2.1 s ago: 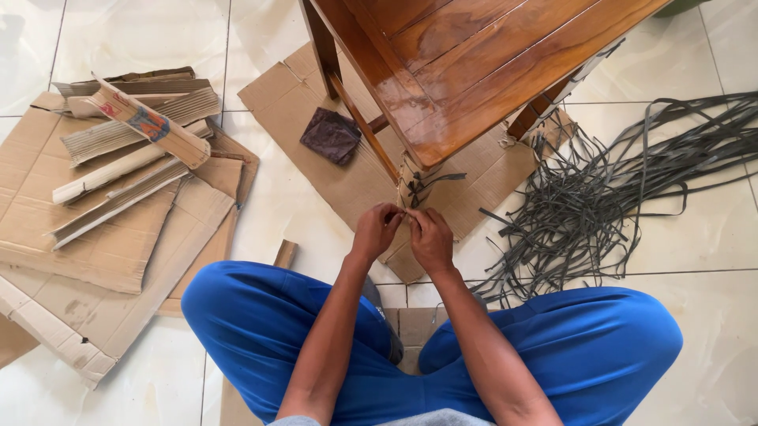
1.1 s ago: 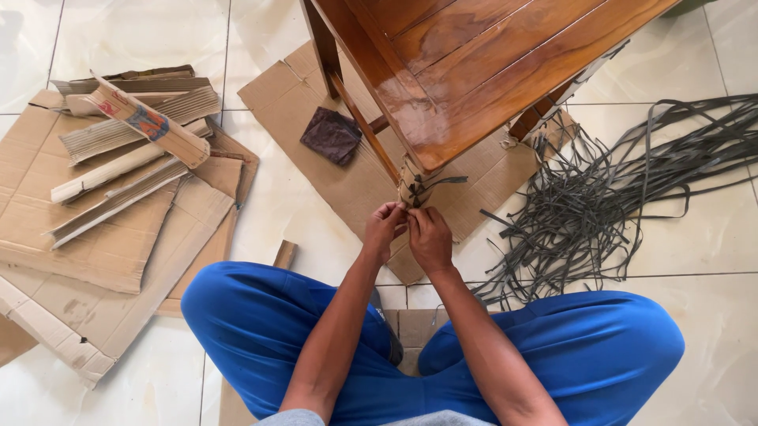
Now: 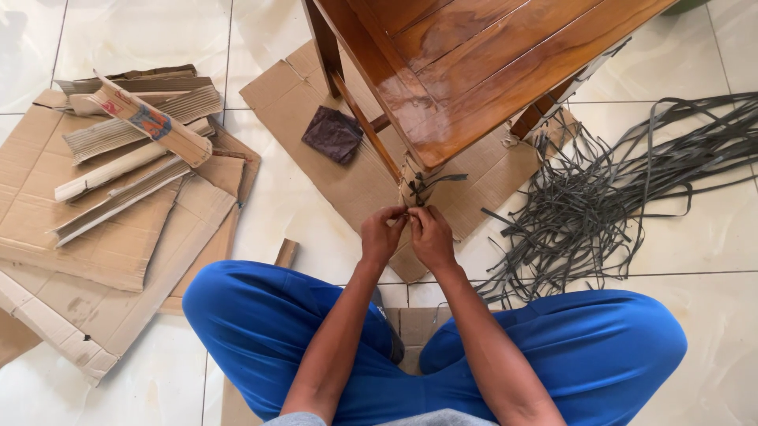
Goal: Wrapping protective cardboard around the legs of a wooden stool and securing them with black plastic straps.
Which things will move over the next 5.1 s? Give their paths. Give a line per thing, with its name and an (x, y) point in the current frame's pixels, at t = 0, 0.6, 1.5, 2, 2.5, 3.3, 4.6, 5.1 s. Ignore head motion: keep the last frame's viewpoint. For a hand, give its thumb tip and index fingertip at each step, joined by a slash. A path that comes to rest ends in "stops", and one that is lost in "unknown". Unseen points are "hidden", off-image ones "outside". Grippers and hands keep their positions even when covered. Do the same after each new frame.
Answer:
left hand: (408, 218)/(406, 209) (398, 209)/(399, 208) (396, 207)/(402, 204) (401, 218)/(403, 217) (397, 201)/(405, 204) (405, 207)/(406, 205) stops
right hand: (413, 220)/(408, 213) (429, 209)/(430, 207) (417, 218)/(418, 214) (415, 215)/(410, 207) stops

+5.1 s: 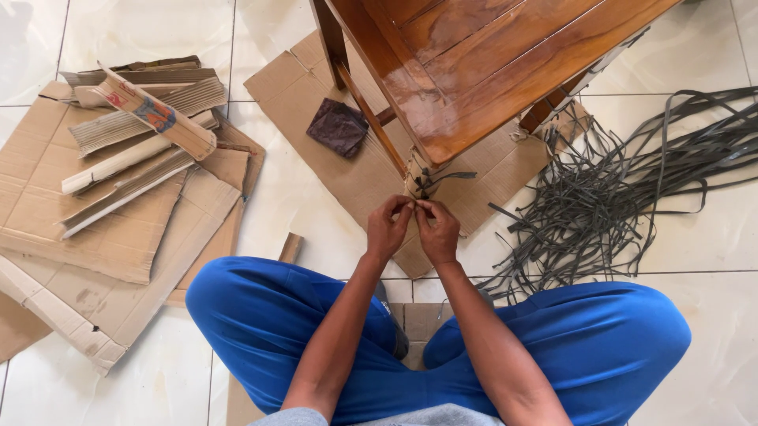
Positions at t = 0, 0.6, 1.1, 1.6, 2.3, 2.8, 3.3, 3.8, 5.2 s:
left hand: (411, 206)/(413, 203) (408, 209)/(414, 201) (410, 205)/(411, 200) (414, 203)/(414, 198) (414, 202)/(415, 200) (412, 206)/(408, 196) (415, 199)/(412, 196) (424, 206)/(413, 205) (482, 265)/(479, 261)
right hand: (417, 208)/(416, 203) (418, 206)/(417, 203) (418, 208)/(421, 204) (419, 207)/(417, 208) (417, 213)/(414, 214) (418, 211)/(413, 204) (449, 212)/(441, 215) (472, 220)/(463, 221) (524, 262)/(525, 249)

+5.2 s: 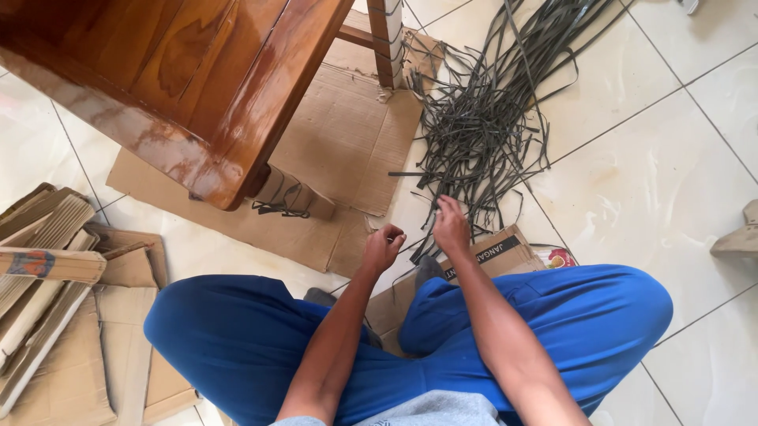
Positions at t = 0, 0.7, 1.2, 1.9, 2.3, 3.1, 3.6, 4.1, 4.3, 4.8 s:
short black plastic strap: (431, 215) (381, 234) (361, 229) (356, 226) (346, 195) (304, 213) (309, 218) (315, 236) (317, 238) (312, 242)
left hand: (405, 238)/(402, 234) (370, 214)/(371, 216) (355, 223)/(352, 220) (331, 230)/(292, 215) (305, 222)/(295, 205) (298, 212)/(295, 207) (290, 228)/(290, 228) (310, 233)/(306, 229) (311, 230)/(312, 232) (318, 238)/(317, 233)
right hand: (441, 215)/(437, 201) (393, 245)/(397, 246) (366, 230)/(366, 228) (343, 203)/(342, 195) (345, 182)/(343, 181) (325, 190)/(335, 173) (325, 203)/(326, 202) (321, 236)/(321, 234) (319, 242)/(318, 241) (314, 256)/(312, 257)

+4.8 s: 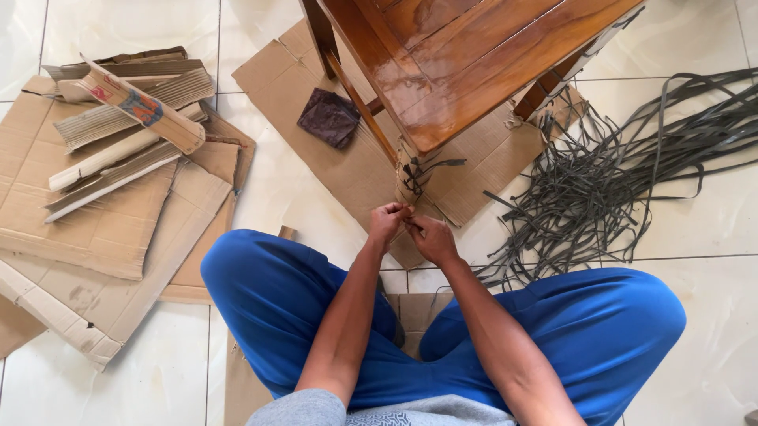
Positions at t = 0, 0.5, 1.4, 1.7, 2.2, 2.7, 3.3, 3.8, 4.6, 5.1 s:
short black plastic strap: (409, 213) (409, 211) (405, 207) (407, 205) (408, 205) (408, 205) (411, 199) (412, 198) (404, 205) (408, 201)
left hand: (414, 212)/(413, 208) (417, 221)/(416, 215) (393, 197)/(402, 205) (405, 204)/(404, 204) (406, 210)/(405, 204) (402, 211)/(401, 210) (391, 199)/(390, 200) (392, 201)/(400, 198) (401, 214)/(400, 211) (408, 199)/(407, 202)
right hand: (409, 226)/(406, 226) (406, 209)/(411, 208) (410, 213)/(409, 212) (410, 212)/(410, 213) (411, 208)/(410, 205) (419, 212)/(413, 206) (428, 202)/(431, 200) (427, 207)/(425, 201) (408, 209)/(404, 204) (410, 204)/(410, 201)

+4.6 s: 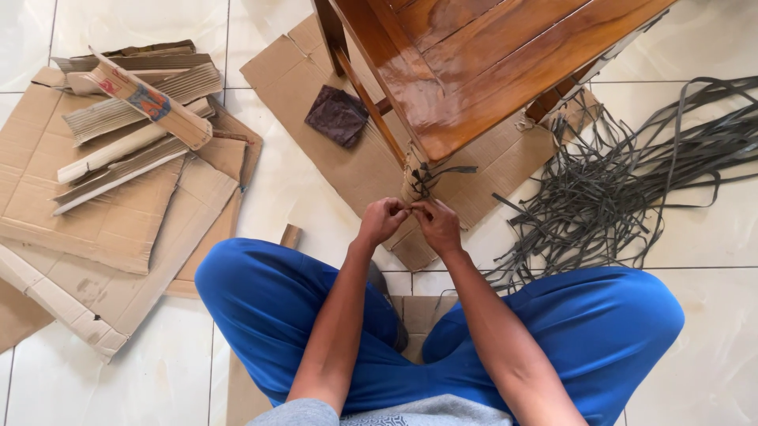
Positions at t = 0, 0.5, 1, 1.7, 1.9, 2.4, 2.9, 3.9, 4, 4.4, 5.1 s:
short black plastic strap: (410, 207) (414, 202) (413, 201) (417, 204) (417, 203) (413, 202) (413, 204) (414, 200) (414, 199) (415, 194) (420, 181)
left hand: (406, 216)/(406, 213) (414, 201)/(413, 203) (406, 198)/(408, 202) (413, 201)/(414, 204) (412, 200)/(413, 205) (409, 199)/(410, 203) (409, 210)/(413, 202) (409, 205)/(408, 201) (409, 203)/(408, 199) (411, 202)/(407, 199) (450, 214)/(447, 211)
right hand: (414, 211)/(410, 206) (416, 206)/(416, 204) (417, 206)/(418, 206) (419, 204)/(424, 204) (418, 206)/(423, 205) (418, 208)/(413, 203) (417, 208)/(414, 205) (421, 201)/(424, 199) (420, 200)/(423, 198) (433, 181)/(427, 191) (510, 207)/(498, 208)

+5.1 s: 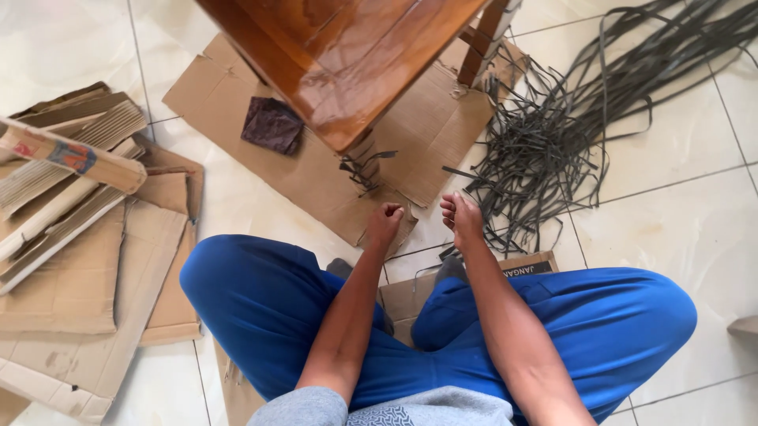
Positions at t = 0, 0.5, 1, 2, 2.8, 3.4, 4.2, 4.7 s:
curled black plastic strap: hidden hidden hidden hidden (427, 190) (425, 197) (417, 199) (409, 208)
left hand: (403, 210)/(400, 207) (431, 215)/(429, 212) (419, 233)/(418, 229) (399, 216)/(398, 214) (403, 226)/(401, 223) (407, 218)/(407, 220) (403, 228)/(404, 230) (353, 214)/(351, 207)
right hand: (456, 192)/(446, 195) (496, 213)/(501, 210) (494, 202)/(495, 188) (410, 228)/(407, 226) (484, 213)/(487, 203) (425, 222)/(422, 217) (420, 204)/(417, 204) (407, 182)/(404, 176)

